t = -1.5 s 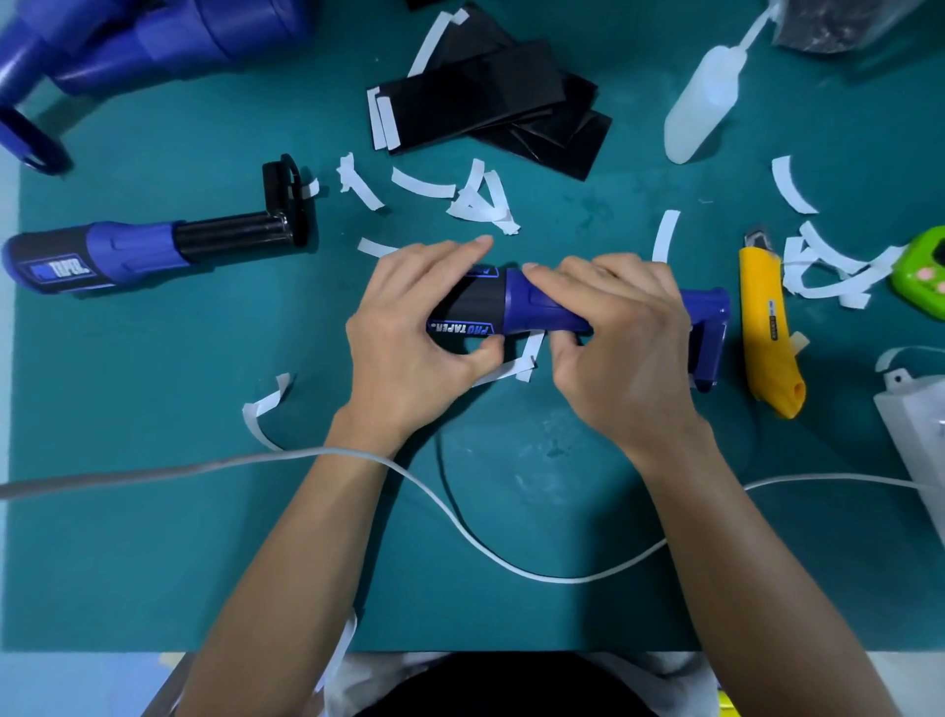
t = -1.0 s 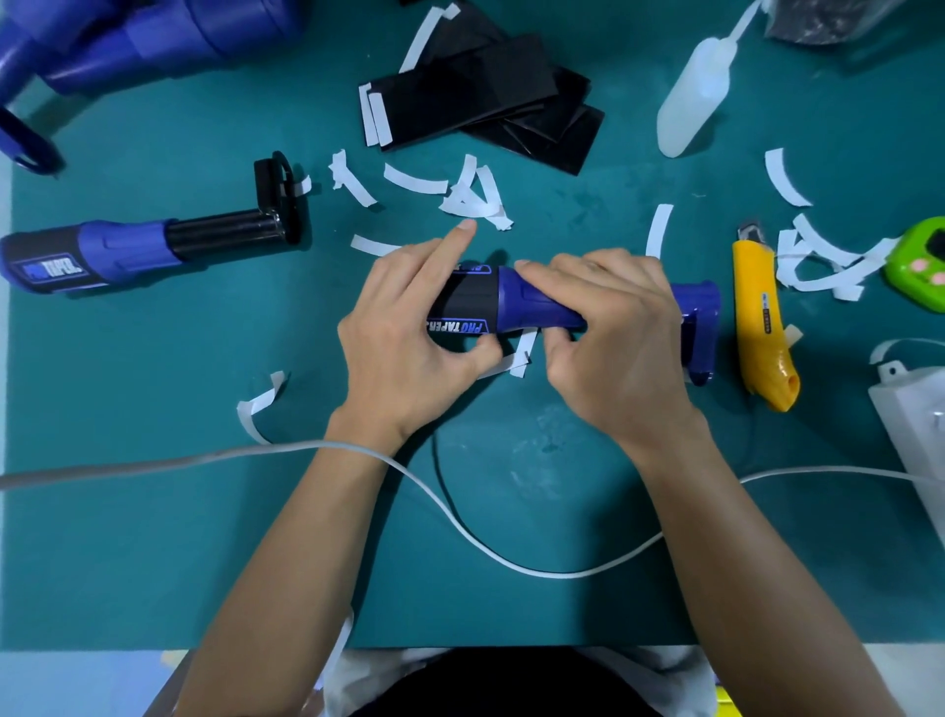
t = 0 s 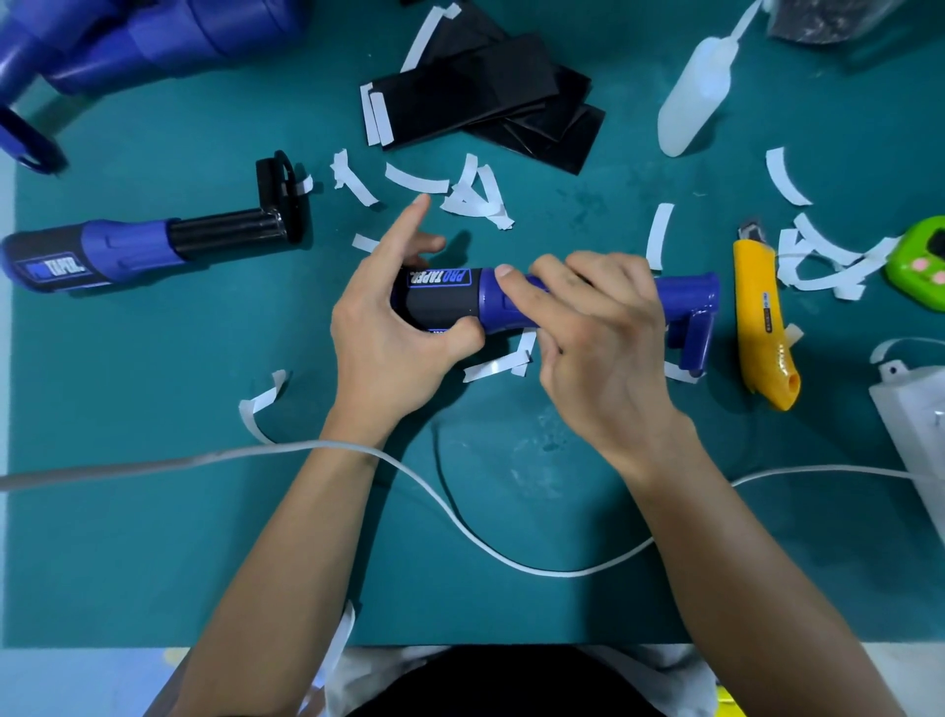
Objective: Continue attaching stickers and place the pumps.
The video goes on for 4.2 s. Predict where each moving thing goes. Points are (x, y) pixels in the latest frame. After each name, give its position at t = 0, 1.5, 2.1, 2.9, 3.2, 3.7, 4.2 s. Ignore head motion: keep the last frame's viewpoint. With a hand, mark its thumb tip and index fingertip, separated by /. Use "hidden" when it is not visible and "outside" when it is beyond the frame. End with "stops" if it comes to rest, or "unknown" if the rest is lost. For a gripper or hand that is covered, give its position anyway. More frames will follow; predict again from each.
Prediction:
blue pump with ProTaper label: (534, 299) (530, 304) (535, 296) (445, 364) (446, 365) (474, 385) (479, 392)
yellow utility knife: (763, 316) (763, 316) (763, 316) (763, 316) (748, 268) (613, 260) (597, 279)
left hand: (467, 323)/(427, 203) (474, 283)/(461, 237) (384, 267)/(383, 225) (403, 250)/(476, 259) (414, 251)/(481, 255) (504, 321)/(515, 276) (512, 326)/(517, 293)
right hand: (568, 308)/(521, 264) (562, 317)/(523, 267) (553, 307)/(543, 256) (650, 252)/(665, 288) (728, 289)/(765, 277) (625, 273)/(619, 231) (598, 273)/(583, 251)

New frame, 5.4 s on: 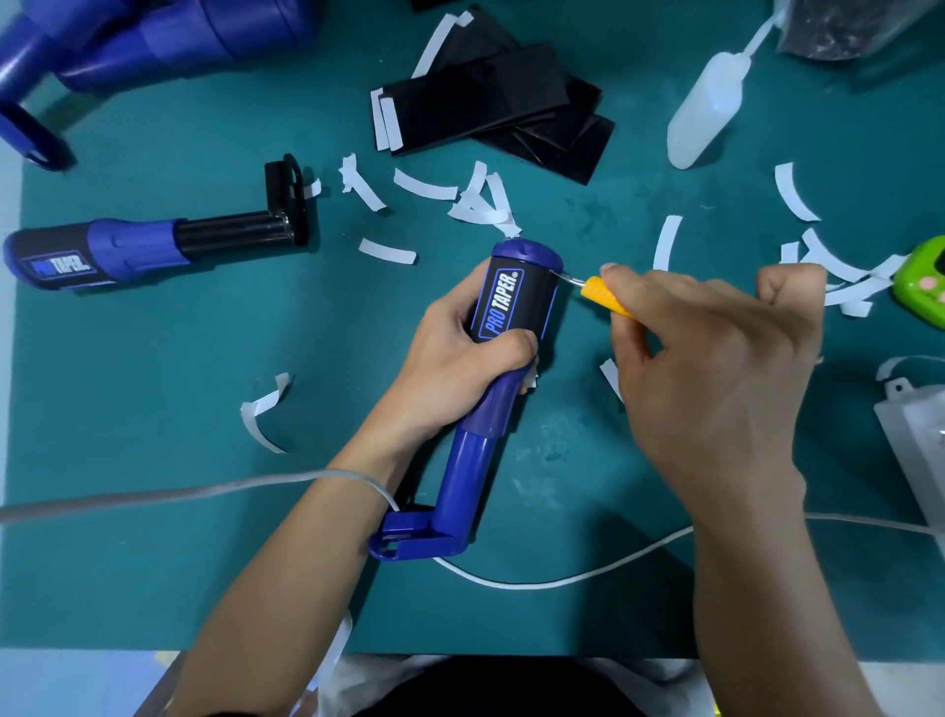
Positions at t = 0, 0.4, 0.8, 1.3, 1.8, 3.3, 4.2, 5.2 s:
blue pump with ProTaper label: (487, 405) (486, 406) (485, 396) (491, 396) (479, 382) (541, 303) stops
yellow utility knife: (614, 299) (622, 301) (659, 258) (696, 283) stops
left hand: (527, 343)/(534, 306) (525, 345)/(529, 313) (518, 299)/(526, 294) (512, 281)/(537, 283) (463, 271)/(517, 291) (468, 304)/(438, 245) (467, 316)/(450, 216) (467, 278)/(472, 229)
right hand: (654, 286)/(621, 276) (668, 292)/(630, 280) (664, 269)/(653, 271) (552, 261)/(541, 236) (533, 302)/(542, 248) (591, 326)/(551, 280) (596, 319)/(549, 292) (600, 325)/(550, 296)

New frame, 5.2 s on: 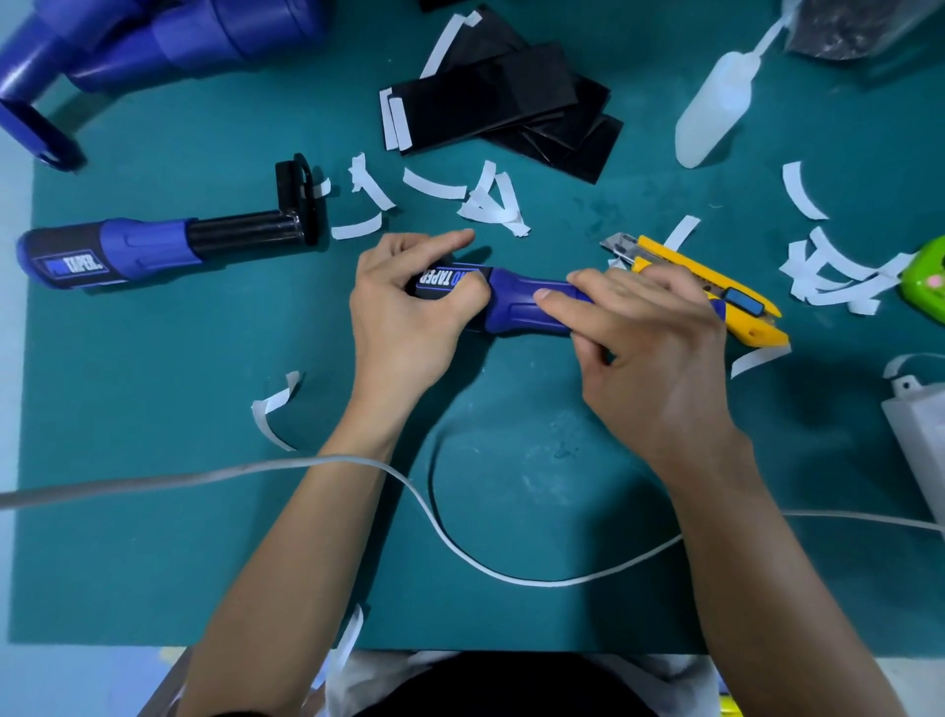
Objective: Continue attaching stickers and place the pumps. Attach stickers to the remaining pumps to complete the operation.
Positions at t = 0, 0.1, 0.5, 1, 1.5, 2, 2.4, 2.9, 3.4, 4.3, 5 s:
blue pump with ProTaper label: (546, 305) (546, 308) (538, 312) (535, 316) (544, 308) (543, 320) (519, 329) (243, 307) (191, 298) (170, 301) (170, 301)
plain blue pump: hidden hidden hidden hidden hidden hidden hidden hidden hidden outside (453, 116)
left hand: (477, 275)/(482, 227) (477, 277)/(480, 235) (496, 348)/(484, 269) (469, 284)/(479, 275) (471, 323)/(455, 238) (406, 257)/(437, 268) (416, 267)/(432, 287) (128, 338)/(85, 276) (77, 336)/(52, 302) (103, 48)/outside (483, 185)/(483, 152)
right hand: (608, 322)/(559, 293) (602, 329)/(559, 277) (553, 314)/(553, 272) (545, 322)/(542, 282) (538, 326)/(548, 284) (517, 338)/(532, 302) (511, 350)/(510, 295) (243, 326)/(223, 274) (166, 321)/(150, 265) (282, 151)/(267, 106) (501, 234)/(486, 127)

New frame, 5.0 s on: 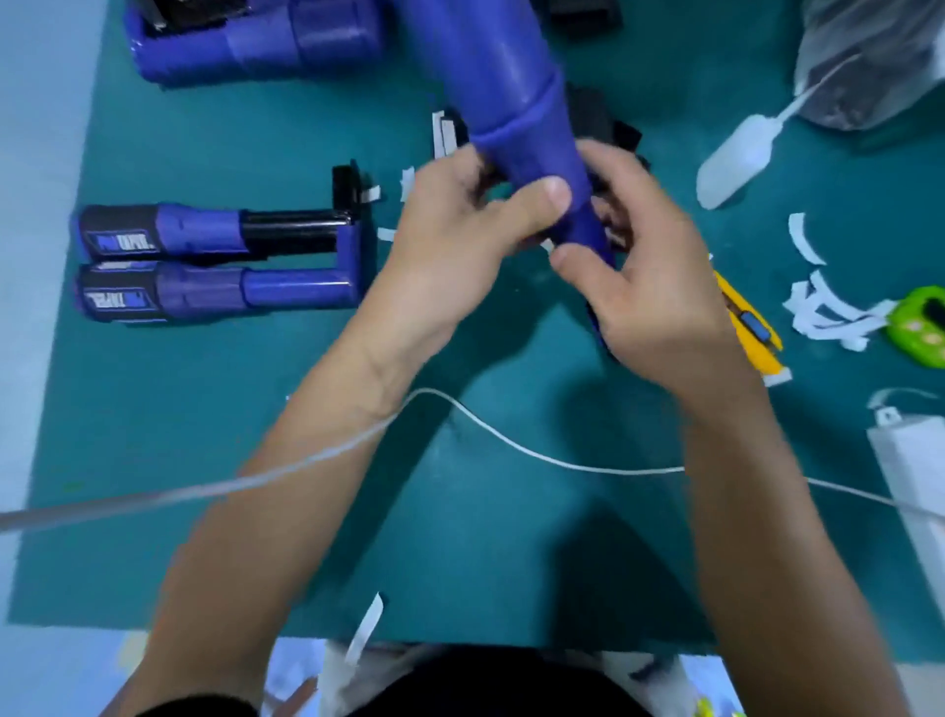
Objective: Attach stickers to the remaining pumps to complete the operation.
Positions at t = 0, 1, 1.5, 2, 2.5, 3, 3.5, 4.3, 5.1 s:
plain blue pump: (534, 148) (594, 317) (595, 314) (587, 313) (579, 322) (576, 313) (576, 313) (607, 320) (528, 297)
black sticker sheet: (464, 130) (464, 130) (464, 130) (464, 130) (464, 130) (485, 134) (494, 206) stops
black sticker sheet: hidden hidden hidden hidden hidden hidden (479, 137) (597, 402) (570, 338)
white backing paper strip: hidden hidden hidden hidden hidden hidden (441, 138) (566, 326) (589, 261)
left hand: (557, 210)/(558, 182) (497, 343)/(490, 285) (501, 321)/(501, 284) (493, 352)/(505, 283) (502, 302)/(508, 282) (497, 279)/(504, 286) (494, 277)/(500, 287) (569, 363)/(583, 276) (509, 299)/(485, 247)
right hand: (562, 256)/(560, 160) (656, 332)/(642, 284) (569, 328)/(601, 284) (564, 333)/(590, 280) (569, 231)/(561, 175) (539, 158)/(513, 152) (529, 145)/(496, 122) (552, 374)/(554, 398) (601, 286)/(586, 287)

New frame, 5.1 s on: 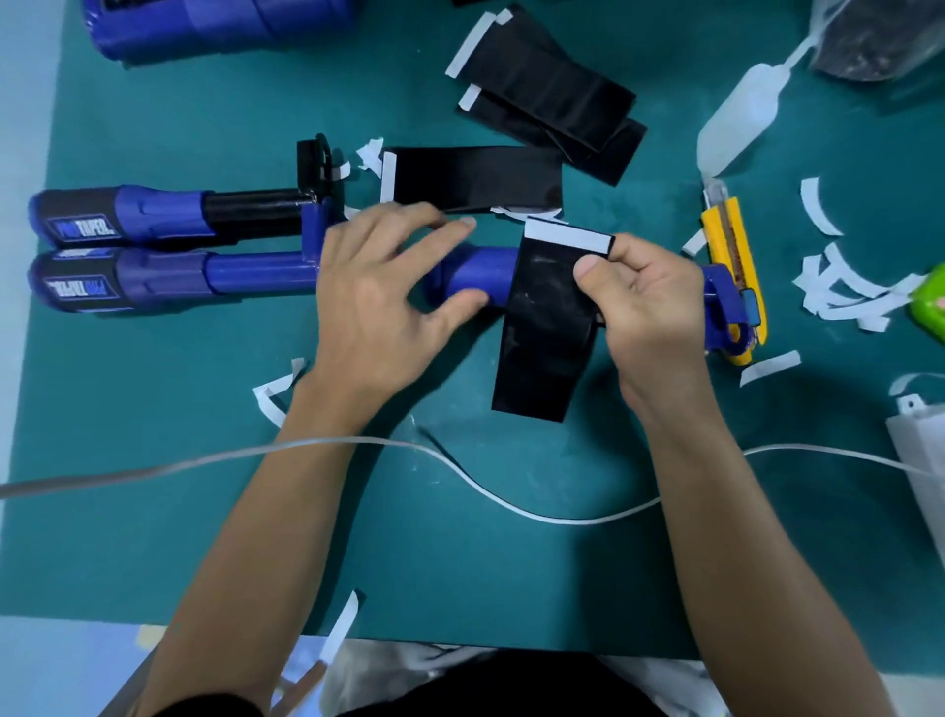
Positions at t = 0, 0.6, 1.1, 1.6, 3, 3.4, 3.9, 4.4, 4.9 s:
plain blue pump: (502, 276) (571, 269) (578, 275) (584, 276) (579, 283) stops
black sticker sheet: (549, 319) (527, 375) (527, 388) (527, 388) (521, 407) stops
white backing paper strip: (567, 235) (522, 288) (523, 300) (523, 300) hidden hidden hidden hidden hidden
left hand: (482, 279)/(455, 222) (466, 289)/(476, 236) (496, 294)/(500, 240) (501, 294)/(502, 240) (501, 301)/(497, 312) (507, 300)/(499, 309) (495, 304)/(499, 311) (497, 302)/(496, 308) (491, 312)/(494, 316)
right hand: (581, 262)/(564, 263) (541, 305)/(588, 338) unknown

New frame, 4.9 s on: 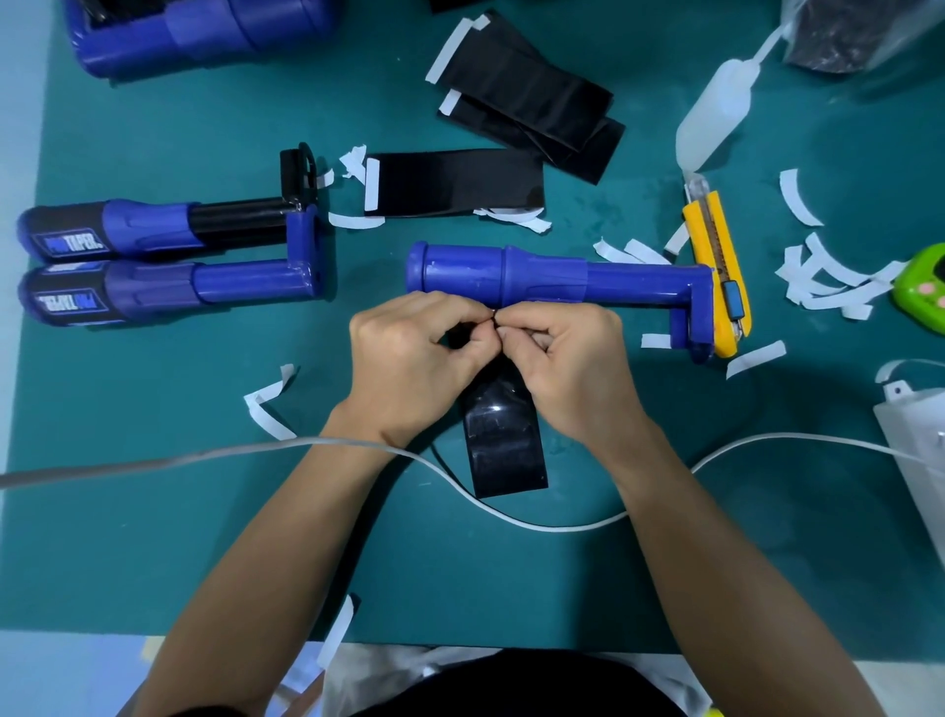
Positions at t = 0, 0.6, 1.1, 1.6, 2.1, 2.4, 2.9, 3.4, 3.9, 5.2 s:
black sticker sheet: (502, 405) (500, 404) (501, 403) (501, 406) (532, 406) (536, 442) stops
white backing paper strip: hidden hidden (488, 313) (476, 316) (353, 250) (364, 254) (374, 249) (384, 242) stops
white squeeze bottle with nozzle: (715, 115) (715, 115) (715, 115) (715, 115) (715, 115) (715, 115) (715, 115) (679, 112) (617, 214) (645, 183)
left hand: (474, 311)/(477, 316) (479, 311)/(479, 308) (476, 312)/(476, 322) (465, 317)/(464, 328) (326, 266)/(329, 259) (333, 255)/(352, 250) (409, 325)/(431, 229) (465, 309)/(441, 254) (477, 321)/(457, 252) (497, 304)/(466, 258)
right hand: (506, 328)/(497, 340) (507, 325)/(498, 337) (506, 325)/(492, 334) (507, 322)/(494, 334) (540, 325)/(547, 352) (512, 367)/(527, 379) (708, 179)/(739, 128) (678, 145)/(705, 79) (595, 233)/(610, 191) (593, 205)/(590, 232)

